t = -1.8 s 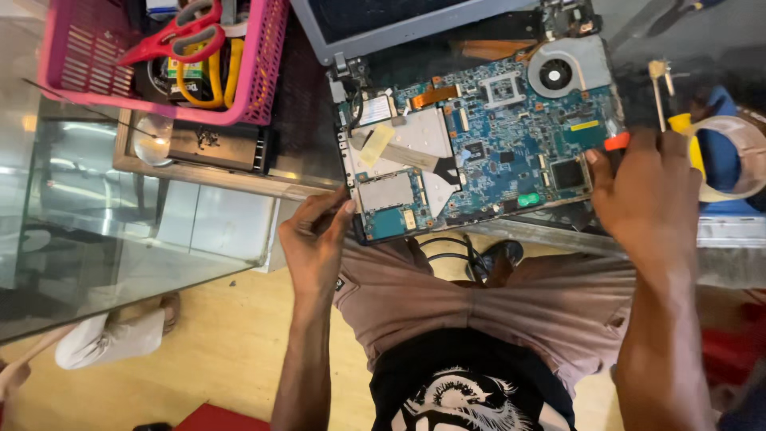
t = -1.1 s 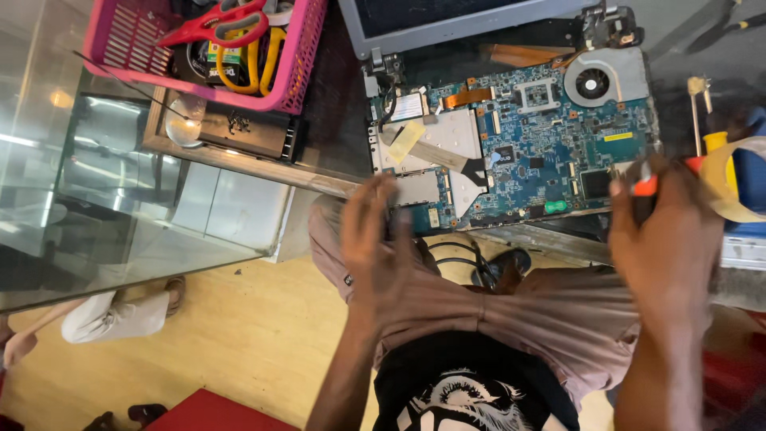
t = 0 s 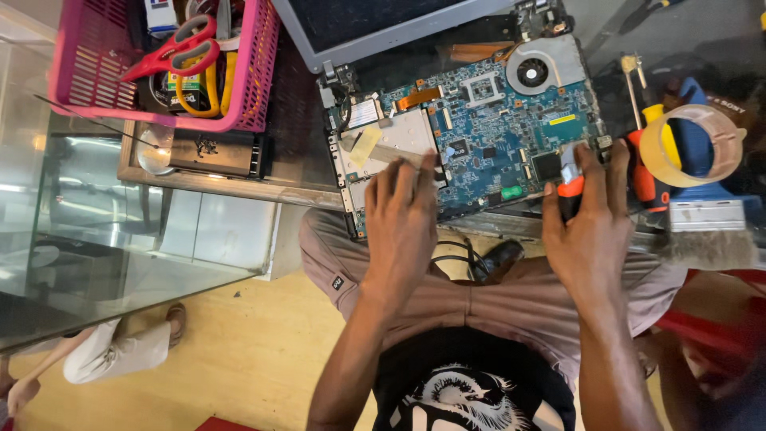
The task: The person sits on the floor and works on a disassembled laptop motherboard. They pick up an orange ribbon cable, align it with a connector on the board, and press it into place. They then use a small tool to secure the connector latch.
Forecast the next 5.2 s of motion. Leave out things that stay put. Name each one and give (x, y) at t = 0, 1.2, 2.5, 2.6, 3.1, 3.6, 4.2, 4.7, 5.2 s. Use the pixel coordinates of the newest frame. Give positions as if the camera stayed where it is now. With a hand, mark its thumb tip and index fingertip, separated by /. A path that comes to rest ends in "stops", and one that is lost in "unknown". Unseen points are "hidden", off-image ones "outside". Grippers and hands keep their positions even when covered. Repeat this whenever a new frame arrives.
orange and black utility knife: (570, 198) outside (692, 51) stops
orange Sony ribbon cable: (730, 105) (730, 105) (730, 105) (730, 105) (730, 105) (730, 105) (718, 116) (716, 98) (707, 102)
left hand: (426, 191)/(435, 151) (437, 188)/(441, 155) (455, 196)/(438, 152) (449, 188)/(444, 152) (438, 191)/(442, 153) stops
right hand: (553, 185)/(581, 147) (724, 2)/outside (737, 124)/(748, 121) outside (749, 127)/(759, 110) (717, 126)/(728, 114) outside/(745, 124) (739, 116)/(741, 90) (713, 126)/(728, 112)

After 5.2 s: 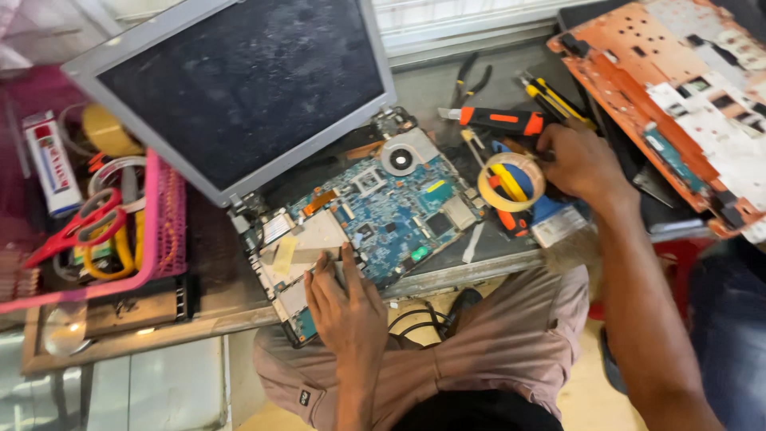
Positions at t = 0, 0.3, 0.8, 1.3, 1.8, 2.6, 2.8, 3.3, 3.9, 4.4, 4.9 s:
orange Sony ribbon cable: (527, 147) (527, 141) (563, 100) (434, 236) (378, 253) (382, 247) (379, 247) (378, 247) (381, 275) (360, 293) (373, 244)
left hand: (353, 277)/(346, 243) (355, 272)/(347, 244) (356, 275)/(349, 244) (297, 306)/(296, 289) (334, 295)/(322, 275) (338, 282)/(335, 273) (337, 284)/(332, 274) (339, 290)/(331, 279) (326, 285)/(321, 273) (325, 292)/(327, 297) (312, 287)/(307, 272)
right hand: (537, 161)/(542, 150) (547, 157)/(549, 155) (562, 111)/(567, 108) (441, 254)/(430, 220) (381, 269)/(368, 235) (384, 267)/(376, 229) (381, 266)/(374, 230) (379, 265)/(369, 235) (389, 298)/(373, 258) (358, 314)/(345, 290) (386, 265)/(371, 223)

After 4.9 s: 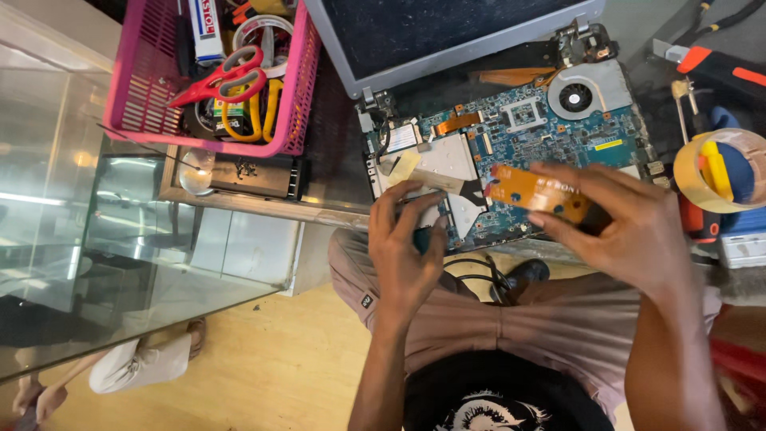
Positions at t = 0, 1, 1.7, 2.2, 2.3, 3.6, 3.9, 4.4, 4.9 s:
orange Sony ribbon cable: (539, 194) (508, 165) (506, 195) (502, 200) (501, 200) (496, 200) stops
left hand: (439, 215)/(439, 197) (452, 203)/(445, 195) (445, 215)/(446, 196) (436, 214)/(447, 200) (434, 214)/(445, 199) (434, 209)/(443, 197) (435, 208)/(443, 197) (435, 208)/(443, 197) (449, 236)/(451, 211)
right hand: (533, 220)/(538, 167) (503, 190)/(502, 137) (509, 217)/(490, 175) (506, 222)/(493, 182) (506, 222)/(492, 182) (501, 219)/(485, 182) stops

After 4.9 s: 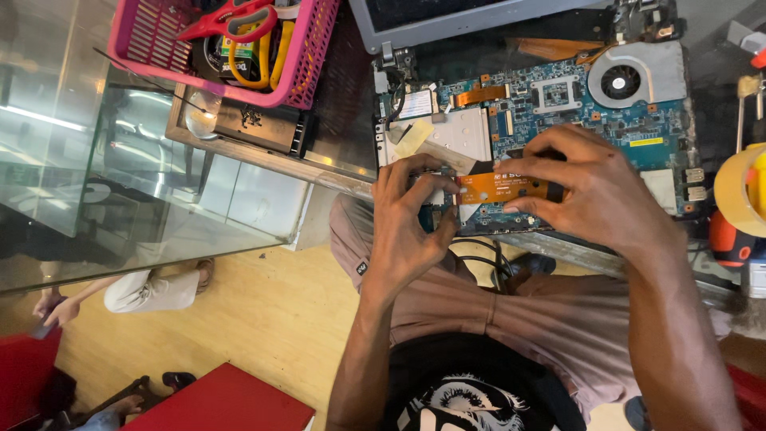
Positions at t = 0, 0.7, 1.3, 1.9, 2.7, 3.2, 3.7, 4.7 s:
left hand: (449, 218)/(455, 191) (455, 209)/(447, 190) (453, 212)/(453, 180) (453, 190)/(455, 170) (444, 185)/(457, 173) (448, 194)/(454, 175) (447, 189)/(454, 177) (456, 208)/(455, 174)

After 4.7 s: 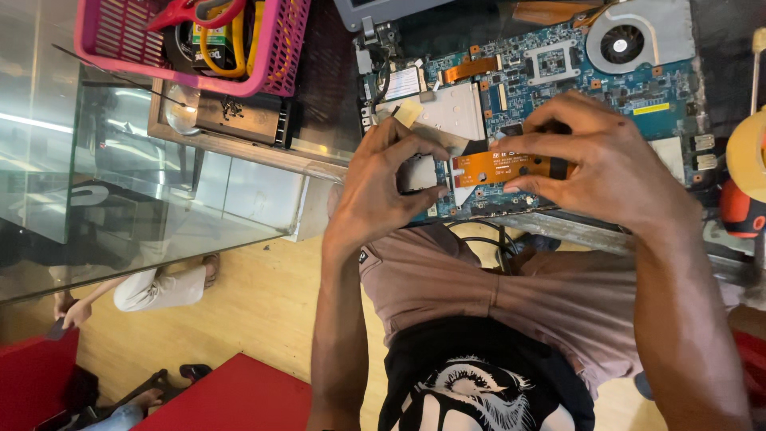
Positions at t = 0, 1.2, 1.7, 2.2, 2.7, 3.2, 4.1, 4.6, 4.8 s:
left hand: (449, 193)/(446, 157) (452, 194)/(446, 158) (451, 190)/(448, 156) (456, 184)/(457, 154) (441, 162)/(444, 154) (419, 159)/(433, 154) stops
right hand: (513, 193)/(498, 145) (506, 194)/(493, 149) (507, 193)/(495, 148) (507, 190)/(494, 148) (507, 182)/(484, 141) stops

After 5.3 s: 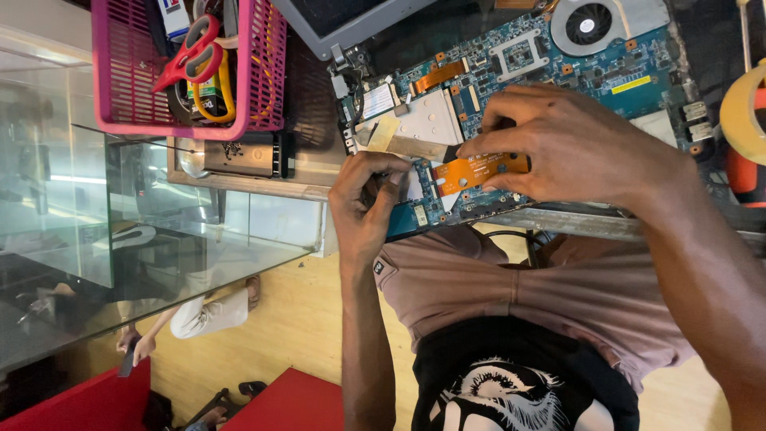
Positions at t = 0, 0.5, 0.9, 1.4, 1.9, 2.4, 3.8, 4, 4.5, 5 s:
orange Sony ribbon cable: (481, 170) (481, 170) (480, 170) (479, 169) (477, 170) (477, 173) (476, 172) (475, 175) (467, 177) (462, 181)
left hand: (395, 176)/(409, 170) (396, 173)/(409, 170) (395, 175)/(408, 170) (396, 174)/(409, 170) (395, 173)/(408, 170) (394, 173)/(407, 170) (394, 173)/(410, 172) (395, 172)/(410, 172) (394, 172)/(411, 172) (415, 181)/(435, 170)
right hand: (494, 189)/(458, 146) (494, 191)/(457, 147) (495, 189)/(459, 144) (486, 191)/(456, 151) (485, 188)/(453, 152) (482, 191)/(453, 160) (481, 191)/(454, 163) (477, 194)/(446, 172) (476, 188)/(446, 174) (471, 189)/(445, 178)

